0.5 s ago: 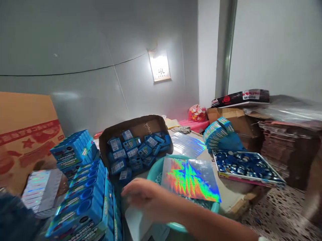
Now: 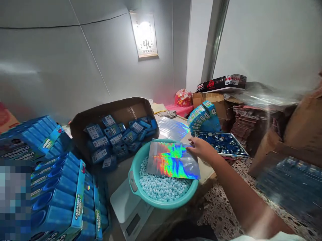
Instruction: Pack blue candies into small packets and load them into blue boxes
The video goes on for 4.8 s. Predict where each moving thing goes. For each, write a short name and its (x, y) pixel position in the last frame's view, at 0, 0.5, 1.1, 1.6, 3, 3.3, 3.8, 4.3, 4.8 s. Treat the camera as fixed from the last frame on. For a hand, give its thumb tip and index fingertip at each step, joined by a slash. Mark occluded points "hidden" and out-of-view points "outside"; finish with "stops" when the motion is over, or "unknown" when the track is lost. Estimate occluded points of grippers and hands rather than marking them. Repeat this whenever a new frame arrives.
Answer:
holographic sticker sheet: (173, 161) (153, 181) (152, 227) (150, 228) (145, 236) (141, 216) (140, 228) (132, 222) (136, 236)
right hand: (186, 147)/(186, 140) (188, 161)/(181, 162) (198, 175)/(191, 175) (179, 171)/(174, 171) (138, 198)/(136, 207) (136, 191)/(133, 198) (133, 196)/(130, 205) (134, 185)/(128, 193) (129, 199)/(123, 209)

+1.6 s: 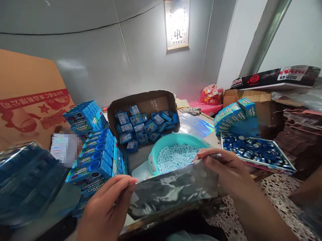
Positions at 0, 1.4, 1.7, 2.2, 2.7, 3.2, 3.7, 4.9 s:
holographic sticker sheet: (174, 189) (169, 194) (166, 182) (164, 189) (156, 184) (158, 194) (156, 187) (180, 170)
left hand: (133, 185)/(136, 184) (142, 182)/(145, 174) (145, 184)/(146, 176) (143, 184)/(143, 172) (135, 189)/(137, 182) (141, 189)/(141, 178) (138, 201)/(144, 204) (78, 171)/(73, 170)
right hand: (203, 157)/(197, 157) (162, 169)/(161, 176) (161, 165)/(158, 169) (159, 167)/(156, 173) (160, 158)/(155, 163) (156, 167)/(151, 173) (156, 158)/(152, 164) (99, 167)/(98, 161)

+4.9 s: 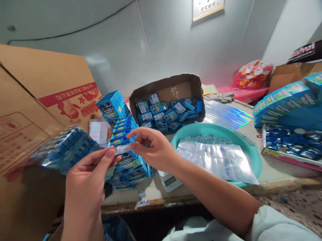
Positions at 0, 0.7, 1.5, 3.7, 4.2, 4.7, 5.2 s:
left hand: (113, 149)/(109, 148) (118, 143)/(117, 145) (119, 145)/(118, 147) unknown
right hand: (130, 148)/(128, 143) (132, 141)/(138, 137) (130, 142)/(139, 138) (197, 146)/(195, 146) (198, 147)/(193, 141) (198, 147)/(193, 143) (198, 147)/(193, 140)

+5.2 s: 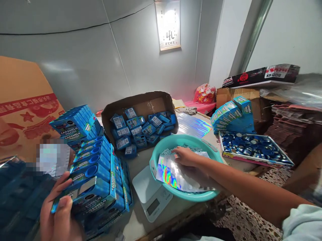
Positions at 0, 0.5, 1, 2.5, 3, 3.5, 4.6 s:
right hand: (177, 159)/(171, 153) (178, 159)/(172, 157) (178, 160)/(173, 159) (177, 161)/(172, 160) (176, 162)/(173, 164) (175, 163)/(172, 165) (173, 160)/(173, 160)

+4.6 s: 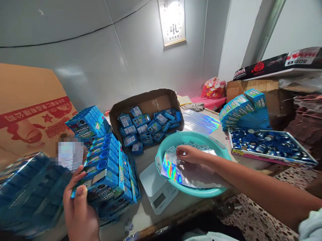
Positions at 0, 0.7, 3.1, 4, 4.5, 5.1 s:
narrow silver sticker strip: hidden hidden hidden (182, 149) (183, 143) (173, 172)
left hand: (86, 183)/(85, 174) (87, 183)/(85, 174) (90, 180)/(87, 169) (89, 181)/(87, 170) (92, 177)/(89, 169) (170, 222)/(152, 195)
right hand: (178, 156)/(178, 157) (178, 155)/(178, 155) (186, 159)/(186, 160) (182, 141)/(186, 144) (189, 133)/(189, 138) (181, 176)/(182, 177)

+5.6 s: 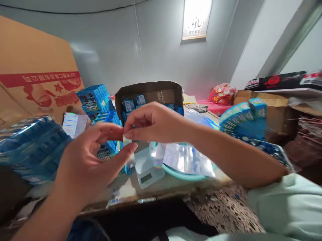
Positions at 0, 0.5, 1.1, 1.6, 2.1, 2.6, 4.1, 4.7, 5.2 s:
narrow silver sticker strip: (128, 144) (112, 129) (99, 117) (102, 127) (106, 136) (91, 104) (91, 105) (96, 115) (102, 117)
left hand: (132, 140)/(120, 128) (89, 94)/(84, 96) (94, 112)/(91, 118) (93, 125)/(93, 131) unknown
right hand: (124, 134)/(126, 137) (117, 95)/(118, 103) (104, 116)/(111, 123) (106, 125)/(114, 131) (107, 129)/(119, 142) (96, 85)/(98, 103) (87, 98)/(92, 104) (97, 114)/(103, 120) (101, 114)/(110, 116)

